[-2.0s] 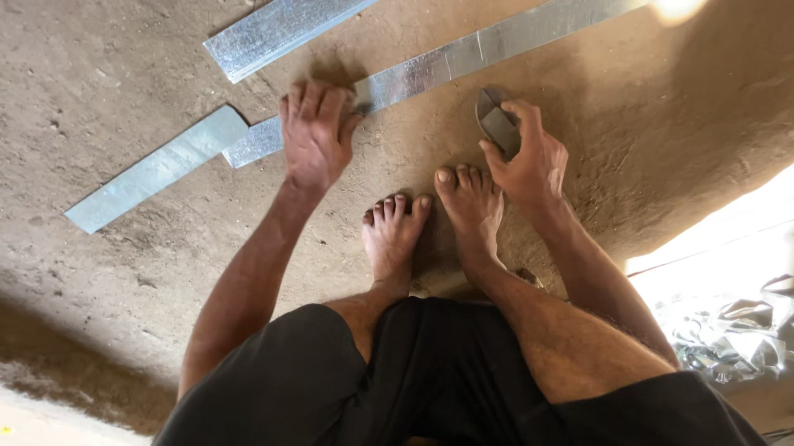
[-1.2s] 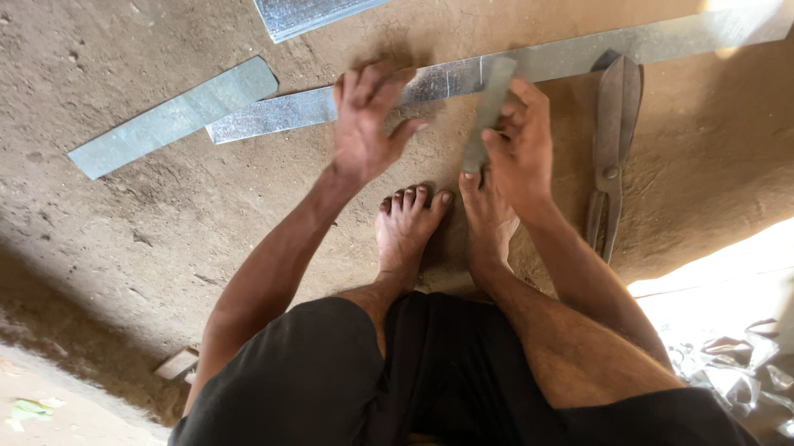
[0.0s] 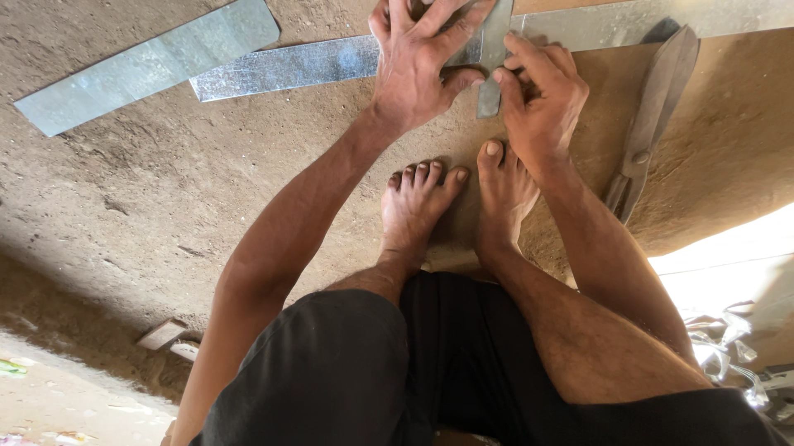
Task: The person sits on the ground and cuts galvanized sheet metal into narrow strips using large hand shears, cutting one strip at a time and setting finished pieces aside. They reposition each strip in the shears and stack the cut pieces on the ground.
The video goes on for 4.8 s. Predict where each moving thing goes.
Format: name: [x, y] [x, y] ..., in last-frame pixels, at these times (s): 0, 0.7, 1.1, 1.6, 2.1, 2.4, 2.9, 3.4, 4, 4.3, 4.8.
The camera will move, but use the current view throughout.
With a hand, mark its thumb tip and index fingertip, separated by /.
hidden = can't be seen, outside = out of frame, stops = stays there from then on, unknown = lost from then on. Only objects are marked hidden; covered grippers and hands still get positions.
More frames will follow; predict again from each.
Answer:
small metal straightedge: [494, 56] [494, 61] [489, 60] [481, 53] [421, 19] [418, 8] [433, 25] [473, 40] [492, 50] [495, 53] [496, 57]
long galvanized metal strip: [546, 27] [556, 33] [537, 38] [542, 37] outside outside outside [544, 16] [587, 28] [602, 29] [593, 32]
small pointed metal scrap: hidden hidden hidden hidden hidden hidden hidden outside [515, 33] [523, 34] [519, 40]
left hand: [483, 81]/[488, 2] [488, 84]/[492, 9] [481, 84]/[490, 12] [470, 82]/[481, 14] [412, 37]/outside [412, 31]/outside [419, 48]/outside [462, 65]/outside [484, 80]/[495, 7] [488, 78]/[502, 4] [490, 83]/[500, 8]
right hand: [499, 73]/[509, 36] [502, 75]/[510, 40] [541, 101]/[562, 76] [524, 178]/[532, 165] [597, 249]/[607, 244] [710, 334]/[717, 329] [762, 306]/[764, 304] [483, 162]/[485, 150] [514, 41]/[516, 31] [525, 32]/[528, 23] [522, 37]/[519, 31]

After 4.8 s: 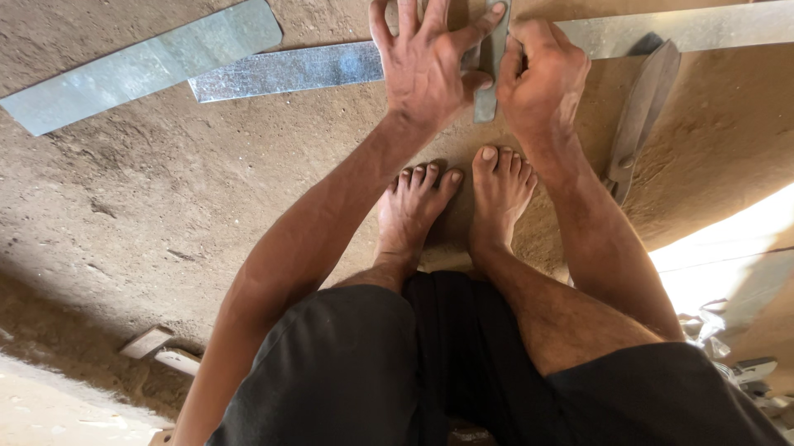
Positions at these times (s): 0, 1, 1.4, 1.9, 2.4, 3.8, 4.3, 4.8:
small metal straightedge: [491, 59] [503, 62] [503, 65] [503, 66] [503, 66] [502, 66] [493, 85] [493, 108]
long galvanized metal strip: [583, 37] [550, 40] [547, 42] [544, 43] [545, 42] [482, 50] stops
small pointed metal scrap: [514, 43] [526, 102] [522, 105] [522, 103] [522, 102] [533, 40] [516, 56] hidden
left hand: [485, 85]/[496, 12] [492, 78]/outside [493, 81]/[493, 10] [496, 81]/[492, 16] [495, 82]/[491, 19] [502, 80]/[477, 29] [497, 67]/[477, 38] [499, 63]/[477, 42]
right hand: [516, 41]/[514, 35] [512, 109]/[527, 94] [511, 106]/[523, 92] [513, 104]/[524, 90] [511, 103]/[522, 91] [534, 37]/[534, 41] [511, 43]/[516, 42] [509, 49]/[513, 50]

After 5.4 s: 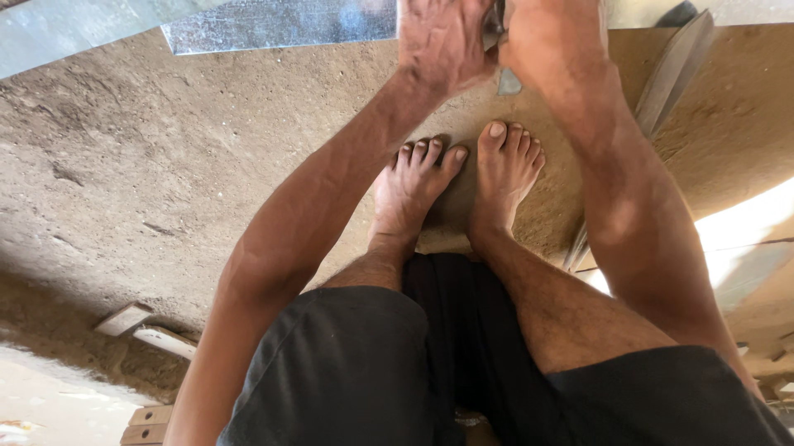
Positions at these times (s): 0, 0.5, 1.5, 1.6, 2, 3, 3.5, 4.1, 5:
large iron hand shears: [651, 114] [651, 114] [654, 150] [649, 151] [625, 181] [560, 120] [552, 128] [542, 153] [537, 141]
small metal straightedge: [509, 77] [448, 94] [323, 129] stops
long galvanized metal strip: [494, 15] [506, 15] [535, 15] [540, 16] [571, 10] outside outside outside outside
right hand: [519, 28]/[518, 20] [592, 129]/[596, 122] [504, 175]/[509, 144] [530, 146]/[536, 145] [516, 149]/[524, 135] [511, 152]/[526, 135] [506, 166]/[517, 149] [512, 160]/[519, 148] [503, 169]/[513, 151]

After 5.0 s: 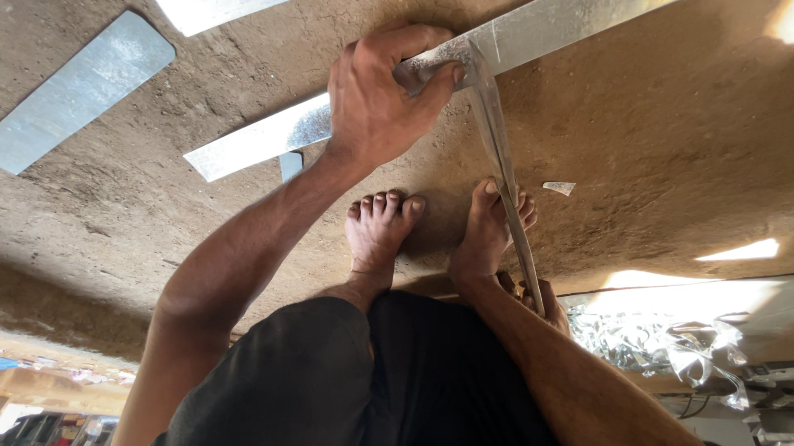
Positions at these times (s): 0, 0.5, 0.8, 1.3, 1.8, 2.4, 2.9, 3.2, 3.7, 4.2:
long galvanized metal strip: [521, 36] [521, 35] [523, 34] [526, 33] [578, 4] [578, 4] outside outside [778, 163] [778, 163]
short galvanized metal strip: hidden hidden hidden hidden [306, 119] [272, 94] [300, 75] [287, 10] outside outside
small pointed metal scrap: [560, 188] [560, 188] [560, 188] [560, 188] [560, 188] [560, 188] [560, 188] [560, 188] [560, 188] [574, 200]
left hand: [450, 71]/[443, 43] [455, 72]/[446, 42] [455, 70]/[446, 42] [455, 71]/[446, 41] [451, 72]/[442, 44] [347, 68]/[319, 7] [301, 70]/[288, 48] [293, 15]/outside outside outside
right hand: [483, 201]/[492, 185] [485, 188]/[497, 193] [485, 184]/[496, 195] [478, 215]/[491, 178] [489, 200]/[497, 178] [500, 207]/[510, 191] [544, 44]/outside [590, 49]/[587, 4] [653, 116]/[686, 92] [555, 192]/[579, 173]

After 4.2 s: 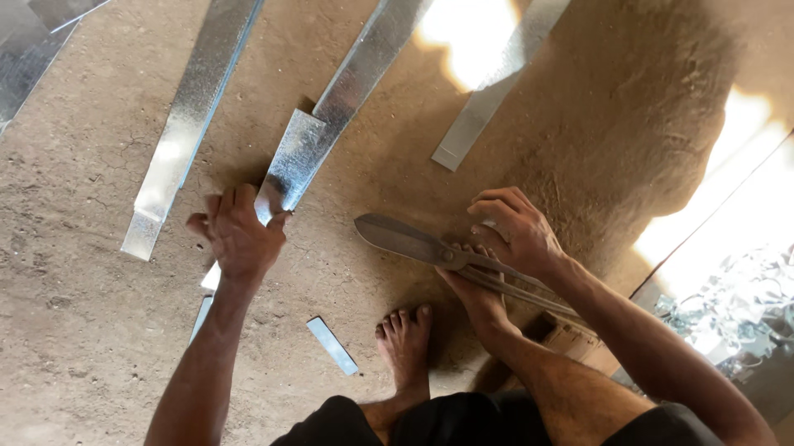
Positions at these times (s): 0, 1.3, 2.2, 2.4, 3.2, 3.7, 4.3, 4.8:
short galvanized metal strip: [266, 198] [402, 107] [375, 127] [368, 132] [469, 160] [490, 149] [481, 183] [324, 197]
small pointed metal scrap: [493, 227] hidden [541, 215] [547, 217] [685, 177] stops
stack of long metal strips: [368, 56] [392, 141] [388, 147] stops
long galvanized metal strip: hidden hidden hidden hidden [481, 122] [496, 134] [495, 145] [366, 164]
left hand: [287, 217]/[258, 200] [427, 98]/[390, 43] unknown
right hand: [478, 231]/[475, 210] [478, 221]/[480, 207] [537, 225]/[550, 215] [543, 226]/[555, 218] [464, 260]/[488, 210] [464, 231]/[474, 207] [454, 264]/[461, 249] [464, 271]/[456, 244]

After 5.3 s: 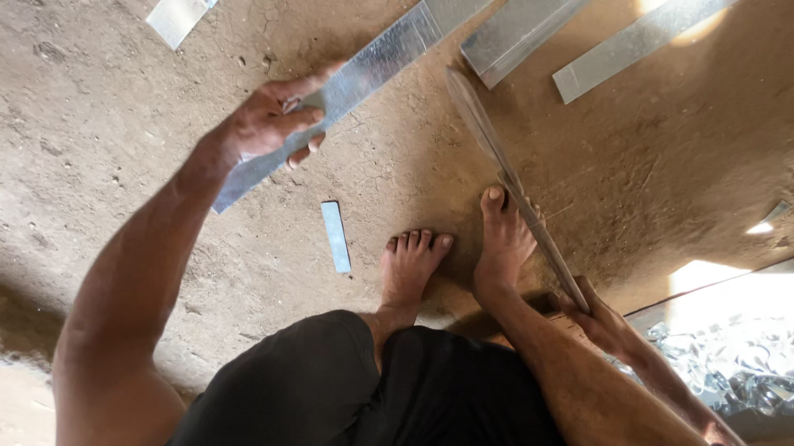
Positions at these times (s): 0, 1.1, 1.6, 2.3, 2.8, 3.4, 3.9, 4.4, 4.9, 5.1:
large iron hand shears: [511, 183] [493, 157] [472, 157] stops
short galvanized metal strip: [329, 102] [336, 137] [295, 132] [338, 44] [395, 67] [387, 84] [405, 98] [438, 125] stops
long galvanized metal strip: [434, 17] [523, 62] [523, 62] [523, 62] [635, 48] [601, 69] stops
short galvanized metal strip: hidden [333, 146] [291, 152] [308, 113] stops
long galvanized metal strip: hidden hidden hidden hidden hidden [541, 50] [528, 64] stops
left hand: [321, 114]/[337, 66] [326, 145]/[340, 101] [305, 162]/[268, 112] [342, 86]/[311, 17] [448, 32]/outside [448, 40]/[443, 7] [464, 69]/[463, 35] [500, 95]/[510, 32] [503, 84]/[499, 20] [500, 82]/[499, 26]
right hand: [498, 211]/[499, 195] [541, 262]/[553, 271] [510, 139]/[514, 106] [550, 154]/[536, 92] [490, 71]/[467, 40] [544, 95]/[522, 89] [529, 85]/[551, 89] [528, 89]/[545, 81] [530, 90]/[542, 82] [535, 92]/[552, 81]

